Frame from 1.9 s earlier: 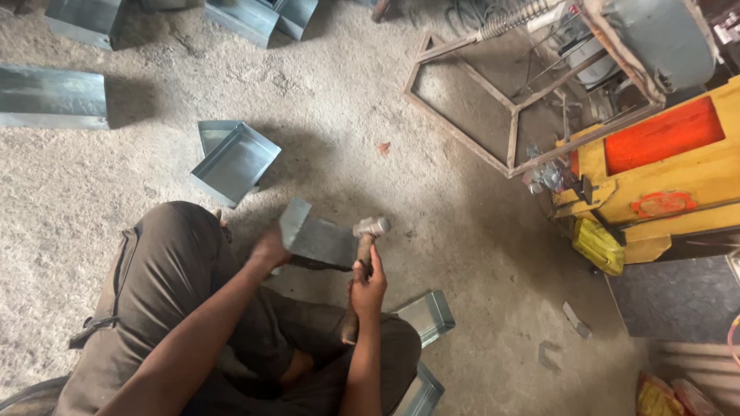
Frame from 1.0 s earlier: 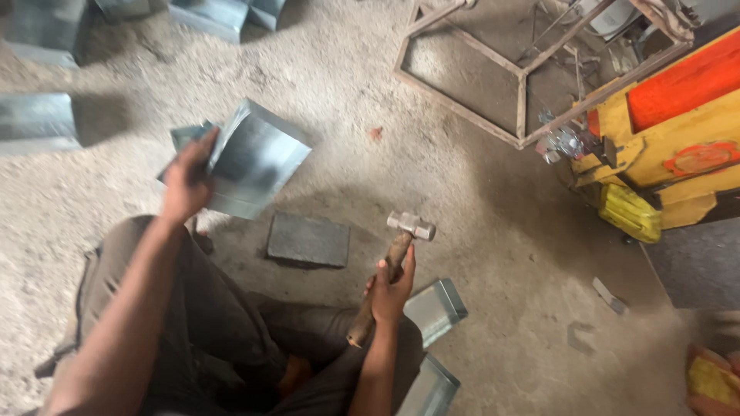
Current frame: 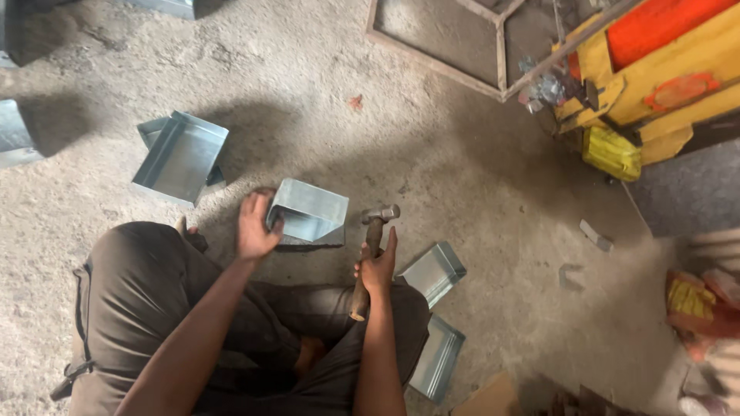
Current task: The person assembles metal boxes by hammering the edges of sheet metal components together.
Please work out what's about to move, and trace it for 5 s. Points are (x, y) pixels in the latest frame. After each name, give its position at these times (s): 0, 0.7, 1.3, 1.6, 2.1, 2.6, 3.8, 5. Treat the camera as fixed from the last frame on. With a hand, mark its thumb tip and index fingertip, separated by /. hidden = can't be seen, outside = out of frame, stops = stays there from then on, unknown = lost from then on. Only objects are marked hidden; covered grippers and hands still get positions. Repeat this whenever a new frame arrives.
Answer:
hammer with wooden handle: (372, 243) (365, 240) (394, 230) (343, 242) (299, 222) (312, 244) (335, 241) (419, 222)
deep folded sheet metal box: (309, 209) (312, 209) (318, 208) (321, 208) (312, 212) (316, 203) (324, 222) (298, 217)
left hand: (278, 218)/(273, 191) (305, 207)/(288, 189) (303, 223)/(285, 204) (298, 223)/(287, 204) (302, 220)/(291, 204) (296, 221)/(285, 200) (285, 234)/(279, 219) (297, 196)/(301, 185)
right hand: (363, 245)/(393, 227) (355, 247)/(377, 224) (372, 242)/(404, 215) (322, 252)/(359, 218) (292, 236)/(311, 198) (302, 259)/(324, 225) (311, 254)/(346, 216) (389, 239)/(430, 203)

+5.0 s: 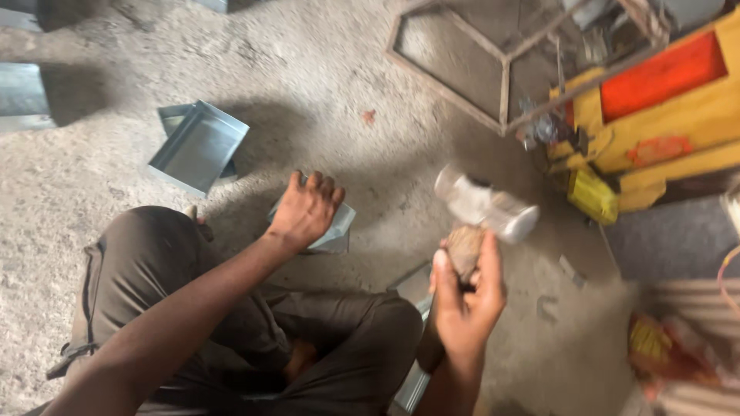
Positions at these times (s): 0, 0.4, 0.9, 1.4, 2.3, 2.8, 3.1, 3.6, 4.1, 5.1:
hammer with wooden handle: (465, 247) (395, 237) (396, 263) (331, 274) (377, 290) (373, 291) (326, 283) (307, 270) (303, 270) (290, 261)
deep folded sheet metal box: (326, 224) (335, 218) (329, 214) (315, 224) (333, 253) (276, 184) (265, 194) (262, 193) (275, 197) (276, 194)
left hand: (328, 203)/(332, 192) (331, 201)/(333, 193) (317, 206)/(324, 190) (282, 233)/(279, 213) (347, 272)/(337, 229) (286, 188)/(265, 161) (269, 192)/(256, 170) (268, 190)/(248, 167) (275, 185)/(260, 168) (280, 188)/(264, 168)
right hand: (435, 260)/(476, 229) (381, 252)/(407, 219) (380, 271)/(407, 244) (316, 280)/(345, 247) (367, 284)/(393, 263) (361, 287)/(385, 265) (313, 284)/(335, 256) (293, 273)/(315, 244) (288, 274)/(311, 246) (281, 264)/(303, 238)

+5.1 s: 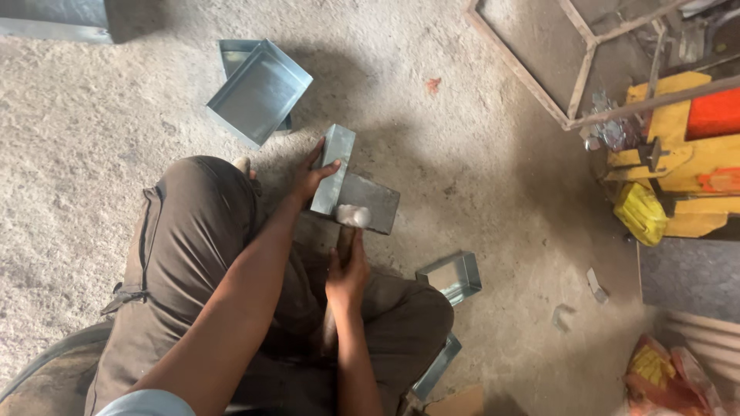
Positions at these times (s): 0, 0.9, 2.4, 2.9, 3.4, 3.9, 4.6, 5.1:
hammer with wooden handle: (345, 247) (338, 243) (401, 276) (407, 270) (435, 263) (440, 240) (452, 243) (445, 268)
deep folded sheet metal box: (333, 170) (333, 167) (356, 194) (362, 178) (392, 192) (392, 192) (393, 199) (387, 191)
left hand: (339, 165)/(324, 139) (340, 166)/(325, 138) (368, 205)/(387, 184) (327, 169)/(326, 141) (388, 175)/(394, 160) (384, 173)/(392, 160) (386, 178)/(393, 169) (365, 181)/(372, 141)
right hand: (336, 249)/(361, 226) (330, 249)/(354, 226) (391, 268)/(415, 253) (401, 259)/(418, 245) (434, 265)/(449, 241) (437, 246)/(457, 221) (441, 246)/(464, 220) (442, 270)/(460, 246)

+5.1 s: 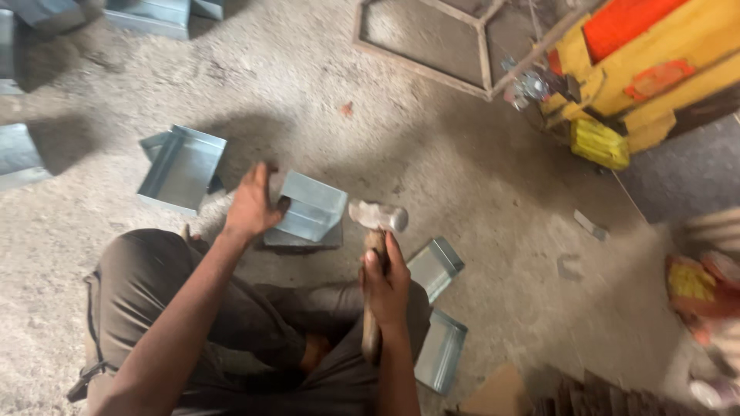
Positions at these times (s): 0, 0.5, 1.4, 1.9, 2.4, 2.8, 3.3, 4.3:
hammer with wooden handle: (375, 252) (350, 237) (331, 217) (363, 243) (355, 258) (371, 212) (323, 232) (383, 271)
deep folded sheet metal box: (310, 207) (315, 212) (309, 211) (284, 224) (290, 226) (322, 223) (311, 218) (308, 223)
left hand: (285, 205)/(279, 169) (286, 228)/(279, 214) (282, 221)/(280, 205) (288, 220)/(289, 206) (293, 220)/(295, 206) (293, 240)/(284, 216) (296, 237)/(283, 211) (282, 235)/(276, 171)
right hand: (369, 254)/(384, 228) (342, 243)/(359, 214) (323, 226)/(338, 195) (355, 242)/(373, 220) (349, 253)/(363, 230) (364, 225)/(382, 189) (315, 240)/(329, 213) (383, 262)/(390, 246)

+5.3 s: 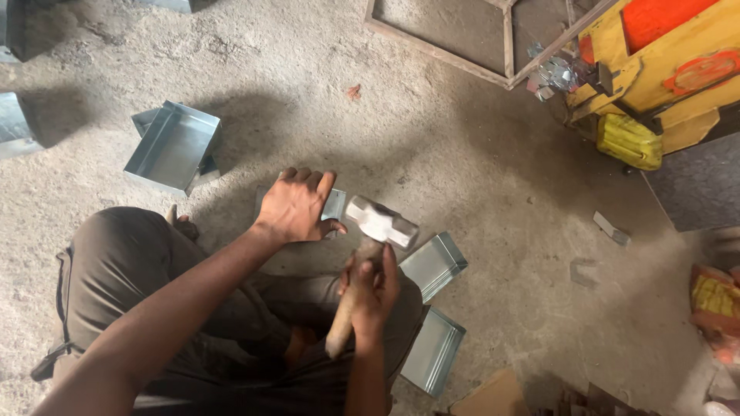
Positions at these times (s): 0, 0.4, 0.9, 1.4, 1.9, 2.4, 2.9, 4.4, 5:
hammer with wooden handle: (367, 257) (366, 249) (350, 240) (368, 222) (375, 263) (375, 278) (376, 280) (355, 267) (358, 270)
deep folded sheet metal box: (321, 207) (325, 202) (321, 206) (321, 205) (309, 210) (286, 212) (285, 214) (287, 215) outside
left hand: (343, 231)/(324, 179) (345, 228)/(325, 170) (344, 226)/(324, 168) (342, 223)/(321, 170) (314, 201)/(288, 170) (248, 194)/(224, 166) (337, 224)/(310, 185) (246, 173)/(247, 197) outside
right hand: (363, 260)/(366, 240) (359, 255)/(376, 230) (352, 242)/(368, 218) (360, 223)/(381, 197) (373, 256)/(381, 239) (379, 268)/(380, 257) (381, 264)/(377, 264) (350, 262)/(355, 252) (350, 249)/(361, 240)

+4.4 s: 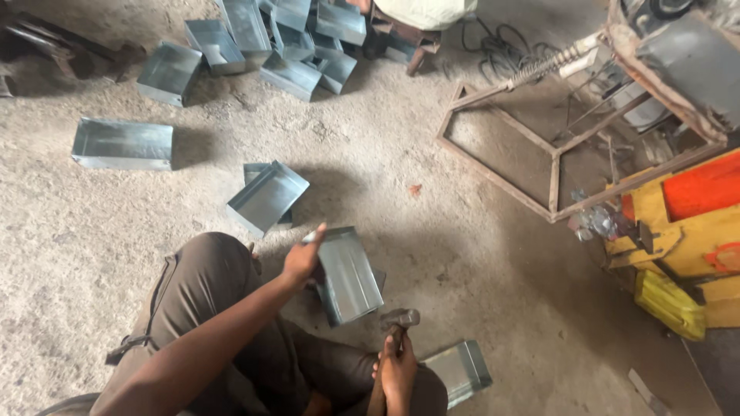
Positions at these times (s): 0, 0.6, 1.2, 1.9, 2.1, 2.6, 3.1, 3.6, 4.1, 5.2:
hammer with wooden handle: (392, 344) (390, 349) (394, 332) (368, 330) (369, 326) (366, 371) (386, 349) (443, 324) (408, 322) (416, 336)
deep folded sheet metal box: (346, 275) (331, 10) hidden hidden hidden hidden hidden hidden hidden hidden
shallow sheet metal tray: (457, 372) (457, 372) (457, 372) (457, 372) (465, 356) (383, 254) (363, 264) (361, 257) (362, 259) (367, 282)
left hand: (326, 229)/(316, 249) (296, 28)/(285, 61) (356, 258)/(359, 247) (419, 354)/(418, 352) (431, 348)/(428, 345) (400, 296)/(400, 282) (400, 283)/(392, 251) (378, 261)/(368, 228) (377, 263)/(370, 230) (351, 277)/(353, 254)
right hand: (389, 337)/(394, 329) (389, 325)/(400, 319) (381, 333)/(395, 322) (350, 334)/(367, 325) (351, 332)/(367, 325) (367, 333)/(380, 325) (386, 331)/(391, 329) (424, 325)/(457, 313) (396, 321)/(421, 305) (411, 326)/(428, 313)

